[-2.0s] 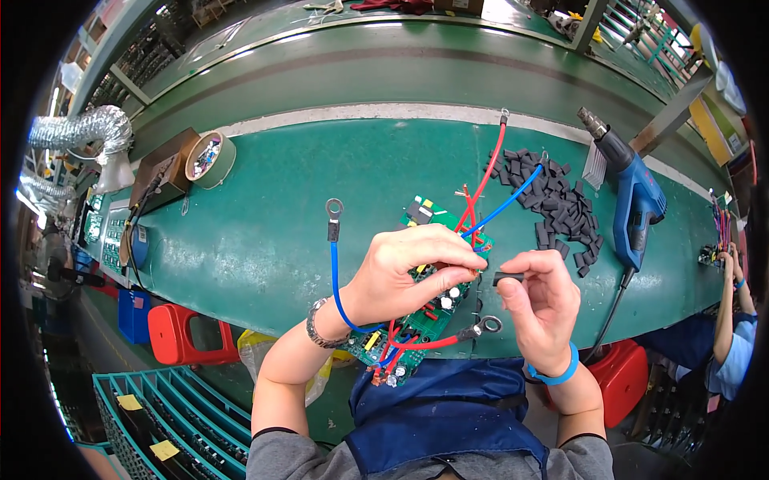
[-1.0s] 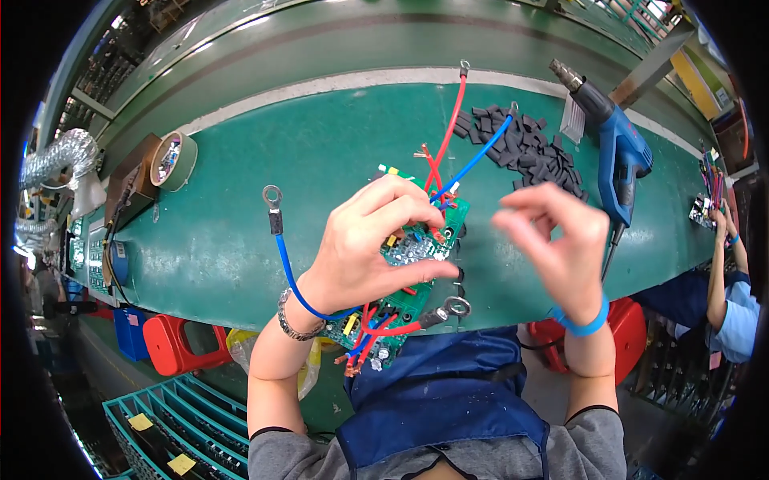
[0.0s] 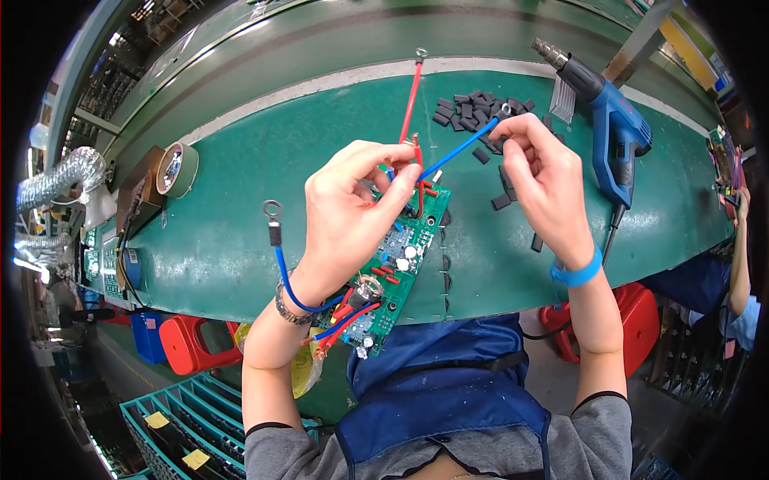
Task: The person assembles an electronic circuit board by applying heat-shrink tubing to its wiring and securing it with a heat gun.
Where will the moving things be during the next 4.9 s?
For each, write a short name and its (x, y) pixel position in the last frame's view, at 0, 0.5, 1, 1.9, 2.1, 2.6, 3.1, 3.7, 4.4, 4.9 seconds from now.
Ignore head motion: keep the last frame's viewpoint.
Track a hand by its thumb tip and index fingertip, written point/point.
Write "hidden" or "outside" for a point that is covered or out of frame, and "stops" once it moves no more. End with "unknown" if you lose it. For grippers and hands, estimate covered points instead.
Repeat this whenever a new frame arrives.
green circuit board with red and blue wires: (387, 262) (387, 263) (387, 262) (387, 263) (385, 265) (386, 265) (384, 263) (385, 269) (397, 237) (364, 211)
black heat-shrink tube piece: (505, 139) (459, 174) (452, 173) (436, 171) (408, 169) (408, 169) hidden hidden hidden hidden
left hand: (410, 170)/(404, 155) (426, 174)/(432, 156) (422, 178)/(428, 162) (421, 196)/(422, 171) (412, 195)/(403, 174) (399, 192)/(389, 185) (397, 203)/(382, 173) (368, 319)/(344, 260) (349, 196)/(354, 181) (318, 174)/(322, 175)
right hand: (508, 145)/(502, 137) (470, 170)/(466, 163) (459, 167)/(462, 164) (426, 175)/(448, 158) (450, 189)/(475, 184) (436, 185)/(429, 146) (422, 212)/(426, 189) (357, 210)/(359, 174) (605, 169)/(601, 132) (625, 143)/(611, 154)

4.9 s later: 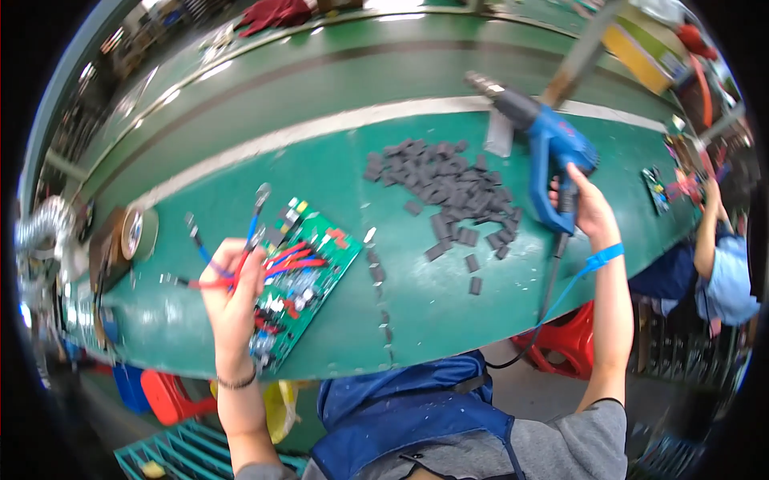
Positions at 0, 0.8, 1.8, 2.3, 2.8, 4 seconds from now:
green circuit board with red and blue wires: (298, 282) (278, 288) (280, 287) (280, 291) (270, 284) (266, 288)
blue heat gun: (553, 140) (522, 289) (508, 296) (498, 296) (492, 323) (475, 326)
left hand: (254, 252)/(257, 251) (234, 240)/(255, 246) (234, 240)/(254, 249) (234, 241)/(255, 250) (226, 221)/(243, 226) (236, 223)/(253, 229)
right hand: (570, 164)/(556, 176) (541, 340)/(553, 317) (531, 342)/(542, 317) (519, 346)/(529, 318) (526, 349)/(533, 330) (524, 358)/(530, 343)

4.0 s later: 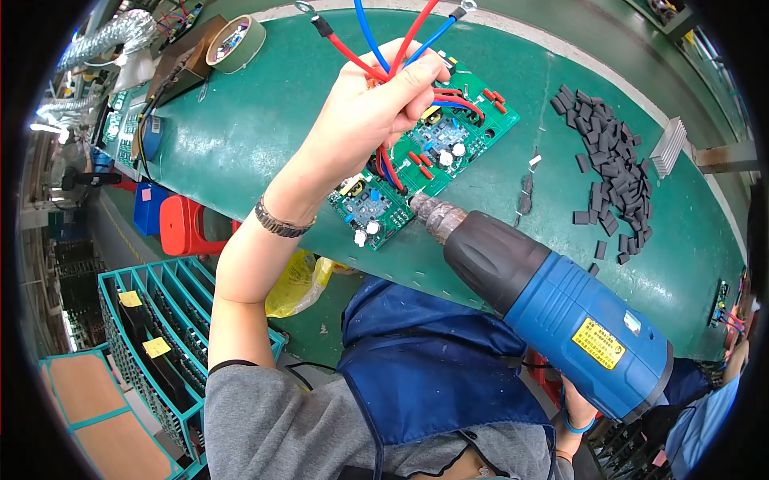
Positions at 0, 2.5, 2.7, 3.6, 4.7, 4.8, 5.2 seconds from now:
green circuit board with red and blue wires: (421, 150) (392, 196) (404, 144) (410, 145) (424, 151) stops
blue heat gun: (562, 310) hidden hidden (613, 243) (627, 219) (628, 222) (584, 280)
left hand: (434, 55)/(442, 75) (418, 146)/(420, 141) (441, 58)/(439, 73) (428, 64)/(440, 61) (439, 44)/(435, 57) (449, 55)/(437, 59) (468, 79)/(437, 67)

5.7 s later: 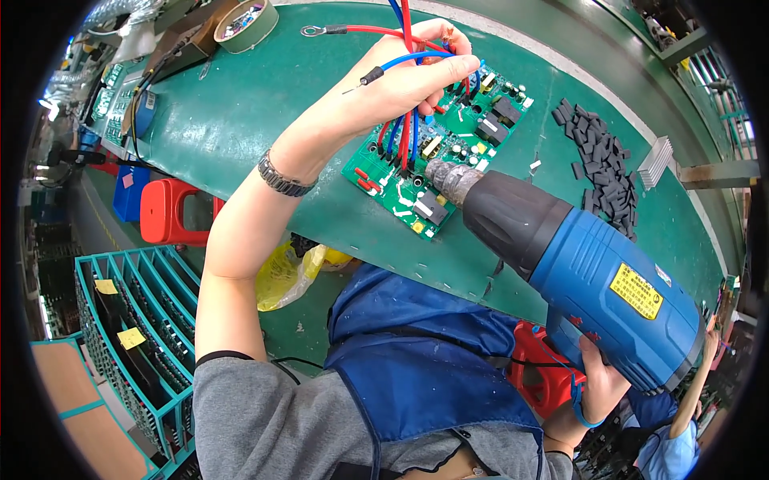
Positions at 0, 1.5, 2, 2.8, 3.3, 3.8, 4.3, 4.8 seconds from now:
green circuit board with red and blue wires: (439, 149) (437, 142) (438, 139) (439, 141) (433, 150) (642, 235) (692, 300) (699, 299)
blue heat gun: (585, 271) (609, 209) (687, 214) (678, 220) stops
left hand: (479, 67)/(466, 67) (469, 55)/(459, 62) (459, 52)/(457, 61) (380, 112)/(443, 19) (393, 47)/outside (401, 29)/(414, 29) (412, 64)/(416, 66) (419, 71)/(423, 73)
right hand: (587, 341)/(614, 318) (606, 282)/(627, 268) (682, 242)/(674, 249) (536, 205)/(579, 116) (443, 71)/(455, 58) (727, 252)/(722, 229) (716, 300)/(718, 294) (695, 316)/(708, 302)

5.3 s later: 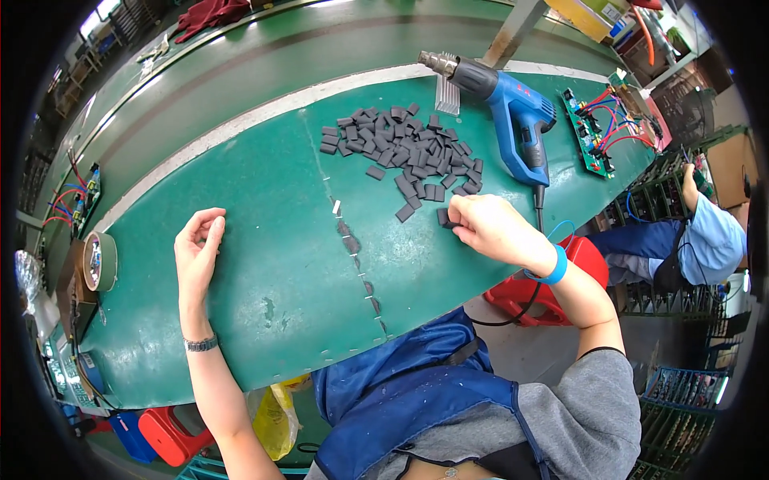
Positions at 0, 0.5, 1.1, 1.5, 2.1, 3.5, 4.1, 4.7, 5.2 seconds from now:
green circuit board with red and blue wires: (87, 200) (87, 200) (87, 200) (87, 200) (87, 200) (115, 178) (180, 204) (283, 265) (241, 282)
black heat-shrink tube piece: (446, 217) (411, 209) (350, 196) hidden hidden (305, 240) (328, 214) (351, 186) (394, 139)
left hand: (222, 219)/(224, 215) (225, 221)/(226, 218) (226, 220)/(226, 217) (225, 222)/(226, 219) (224, 224)/(225, 222) (103, 156)/(105, 156) (138, 171)/(142, 169) (272, 205)/(273, 196) (321, 183)/(322, 159)
right hand: (454, 235)/(462, 219) (431, 212)/(436, 195) (340, 167)/(334, 187) (283, 207)/(279, 229) (289, 226)/(280, 238) (296, 245)/(301, 240) (304, 208)/(312, 210) (344, 133)/(342, 139) (404, 129)/(391, 127)

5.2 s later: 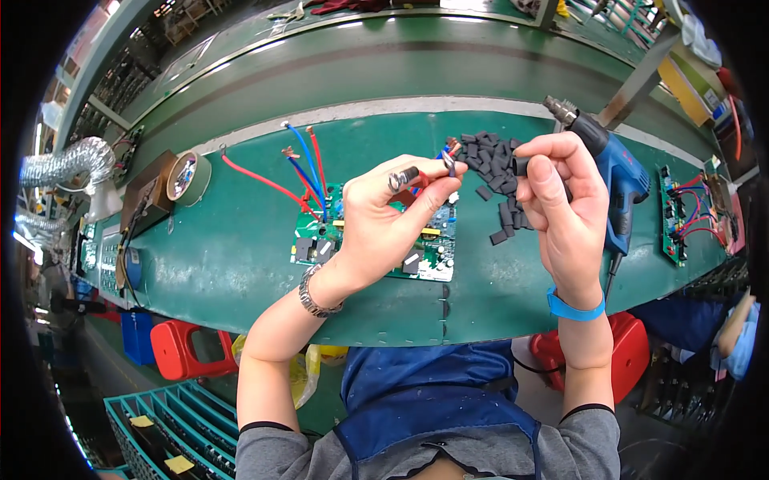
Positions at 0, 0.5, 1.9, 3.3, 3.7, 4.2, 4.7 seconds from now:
green circuit board with red and blue wires: (375, 234) (382, 228) (351, 254) (356, 242) (352, 243) (367, 246) (366, 249)
black heat-shrink tube piece: (523, 167) (523, 171) (414, 224) hidden hidden hidden hidden
left hand: (449, 182)/(455, 163) (459, 181)/(460, 165) (408, 199)/(391, 194) (445, 188)/(439, 177) (452, 192)/(439, 177) (384, 208)/(366, 199) (404, 224)/(427, 146)
right hand: (534, 162)/(522, 157) (532, 164)/(539, 152) (431, 228)/(433, 217) (521, 186)/(520, 173) (506, 176)/(523, 156) (408, 216)/(423, 211) (431, 244)/(431, 234)

